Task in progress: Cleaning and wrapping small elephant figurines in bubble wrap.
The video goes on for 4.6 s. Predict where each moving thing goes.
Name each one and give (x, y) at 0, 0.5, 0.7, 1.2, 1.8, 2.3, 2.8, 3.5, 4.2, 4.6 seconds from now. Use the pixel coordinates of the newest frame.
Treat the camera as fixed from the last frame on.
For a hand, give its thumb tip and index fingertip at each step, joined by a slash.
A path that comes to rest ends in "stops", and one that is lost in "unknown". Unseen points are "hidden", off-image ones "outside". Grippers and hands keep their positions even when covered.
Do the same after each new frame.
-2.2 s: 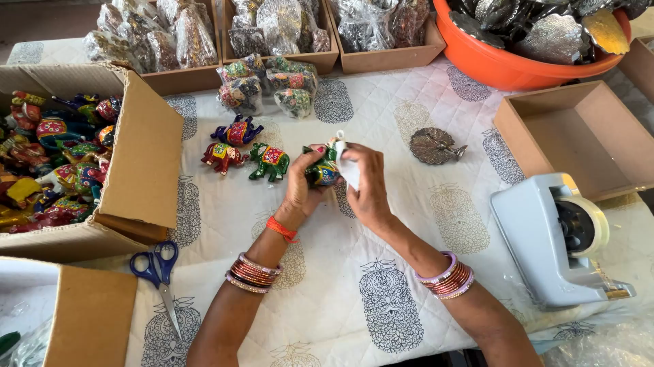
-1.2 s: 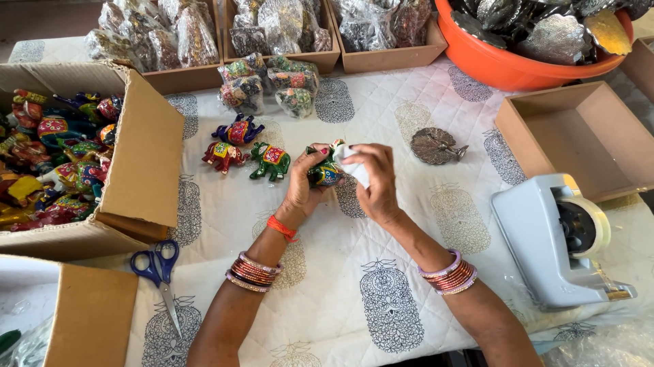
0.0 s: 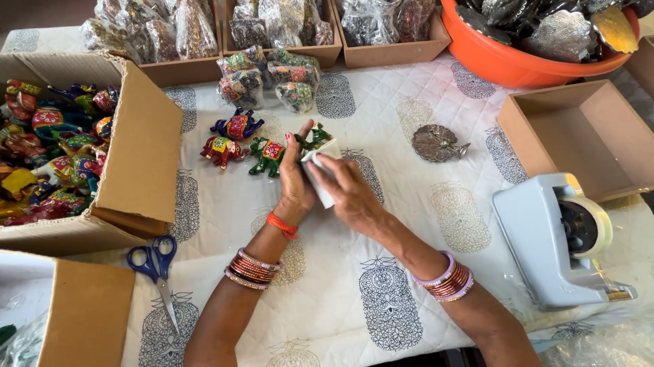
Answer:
green elephant figurine with blue saddle: (317, 146) (323, 148) (319, 143) (312, 144) (317, 139) (316, 138) (314, 140) (332, 146) (317, 140) (333, 144)
white cloth: (323, 171) (339, 163) (327, 170) (325, 174) (333, 172) (335, 174) (334, 174) (355, 161) (335, 172) (353, 164)
left hand: (289, 135)/(312, 121) (314, 139)/(319, 121) (310, 142)/(314, 122) (309, 146)/(323, 143) (315, 146)/(313, 134) (310, 143)/(296, 134) (311, 147)/(297, 137) (331, 153)/(321, 138) (322, 150)/(308, 137) (329, 152)/(320, 135)
right hand: (332, 183)/(311, 166) (351, 180)/(337, 142) (330, 179)/(319, 156) (331, 182)/(319, 155) (340, 185)/(332, 149) (342, 184)/(340, 144) (342, 187)/(336, 144) (363, 175)/(359, 131) (345, 189)/(338, 145) (359, 176)/(357, 133)

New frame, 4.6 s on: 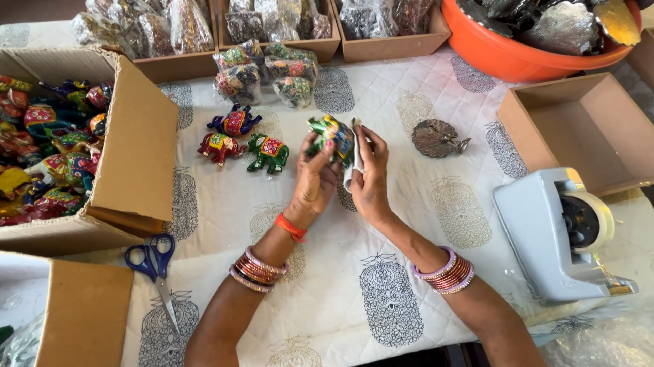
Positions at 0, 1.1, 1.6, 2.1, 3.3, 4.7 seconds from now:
green elephant figurine with blue saddle: (334, 138) (318, 130) (319, 128) (319, 133) (328, 161) (318, 157)
white cloth: (355, 158) (342, 165) (343, 165) (336, 166) (341, 152) (326, 160)
left hand: (329, 145)/(321, 128) (309, 133)/(305, 123) (310, 133)/(304, 124) (316, 138)/(308, 128) (330, 148)/(338, 145) (315, 142)/(324, 141)
right hand: (360, 171)/(359, 126) (344, 166)/(342, 146) (349, 172)/(346, 137) (342, 180)/(336, 139) (338, 163)/(334, 132) (334, 173)/(320, 140)

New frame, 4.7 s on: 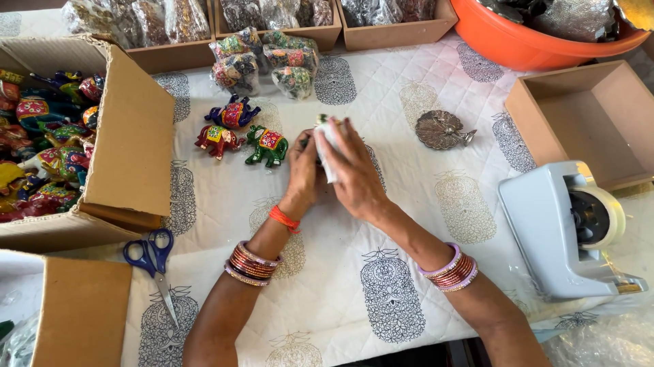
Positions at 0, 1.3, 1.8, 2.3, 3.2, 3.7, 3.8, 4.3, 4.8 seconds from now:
green elephant figurine with blue saddle: (319, 148) (356, 150) (359, 152) (340, 150) (330, 147) (331, 150) (324, 153) (325, 158) (327, 162)
white cloth: (327, 151) (374, 148) (379, 151) (361, 148) (332, 178) (335, 173) (330, 177) (327, 171) (340, 162)
left hand: (315, 132)/(324, 131) (353, 150)/(346, 139) (351, 148)/(346, 130) (341, 143)/(338, 135) (322, 134)/(327, 133) (321, 137)/(342, 139) (319, 137)/(342, 135) (316, 139)/(344, 132) (322, 139)/(343, 142)
right hand: (336, 164)/(320, 130) (382, 133)/(360, 125) (381, 132)/(362, 130) (367, 140)/(346, 139) (337, 161)/(346, 125) (338, 158)/(353, 119) (329, 168)/(339, 126) (323, 169)/(335, 126) (339, 154)/(344, 120)

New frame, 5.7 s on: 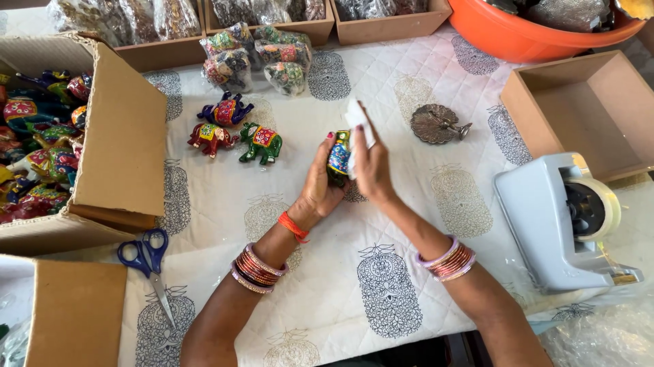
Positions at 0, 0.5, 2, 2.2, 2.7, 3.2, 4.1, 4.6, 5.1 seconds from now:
green elephant figurine with blue saddle: (339, 159) (326, 159) (372, 180) (375, 185) (351, 176) (319, 166) (318, 152) stops
white cloth: (357, 133) (334, 144) (351, 126) (349, 125) (346, 123) (377, 128) (381, 139) stops
left hand: (328, 138)/(349, 142) (318, 137)/(342, 134) (335, 139)/(388, 153) (337, 141)/(394, 158) (367, 181)/(365, 152) (341, 160)/(339, 150) (328, 143)/(333, 131) unknown
right hand: (359, 130)/(361, 106) (334, 148)/(336, 113) (360, 127)/(352, 121) (360, 125)/(351, 117) (359, 126)/(353, 116) (384, 125)/(399, 107) outside outside outside

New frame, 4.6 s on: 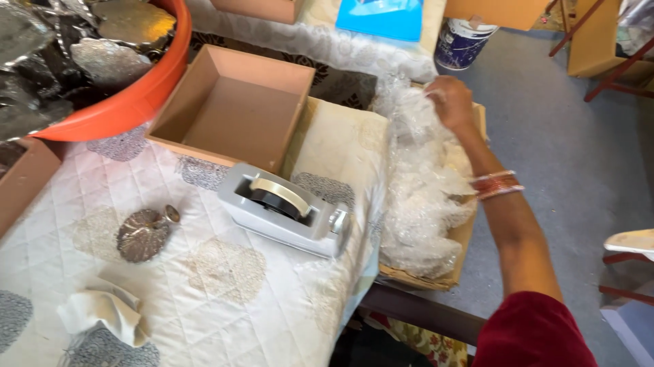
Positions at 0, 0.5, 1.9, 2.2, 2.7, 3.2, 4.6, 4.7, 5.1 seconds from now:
bubble wrap sheet: (414, 114) (380, 70) hidden outside outside outside outside outside outside
right hand: (427, 98)/(429, 82) (410, 38)/(409, 32) unknown

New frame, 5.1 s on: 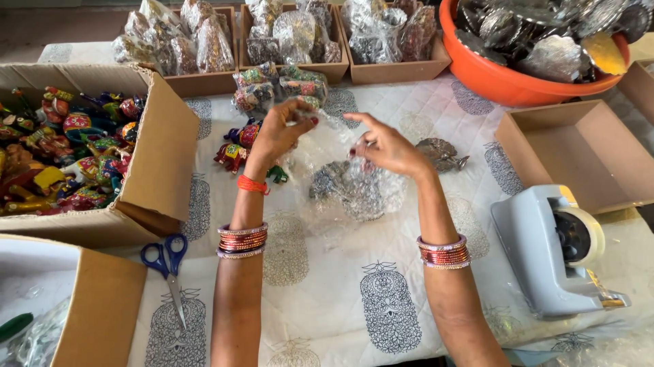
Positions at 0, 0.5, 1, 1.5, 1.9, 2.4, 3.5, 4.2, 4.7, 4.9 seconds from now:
green elephant figurine with blue saddle: (332, 180) (332, 180) (332, 180) (332, 180) (332, 180) (332, 180) (337, 174) (318, 142) (294, 149) (290, 147)
bubble wrap sheet: (347, 173) (342, 163) (337, 172) (330, 174) (332, 174) (337, 177) (351, 183) (337, 147) (301, 138) (301, 141)
left hand: (315, 123)/(313, 114) (317, 161)/(282, 125) (295, 173)/(280, 144) (281, 166)/(279, 158) (286, 175)/(276, 159) (303, 174)/(303, 153) (350, 181)/(333, 154) (325, 156)/(315, 134) (279, 133)/(312, 128) (275, 132)/(306, 124)
right hand: (347, 152)/(345, 111) (358, 138)/(351, 119) (365, 134)/(362, 115) (363, 138)/(363, 120) (361, 144)/(357, 132) (358, 141)/(349, 133) (366, 166)/(366, 126) (383, 152)/(374, 114) (381, 137)/(364, 87) (366, 135)/(348, 103)

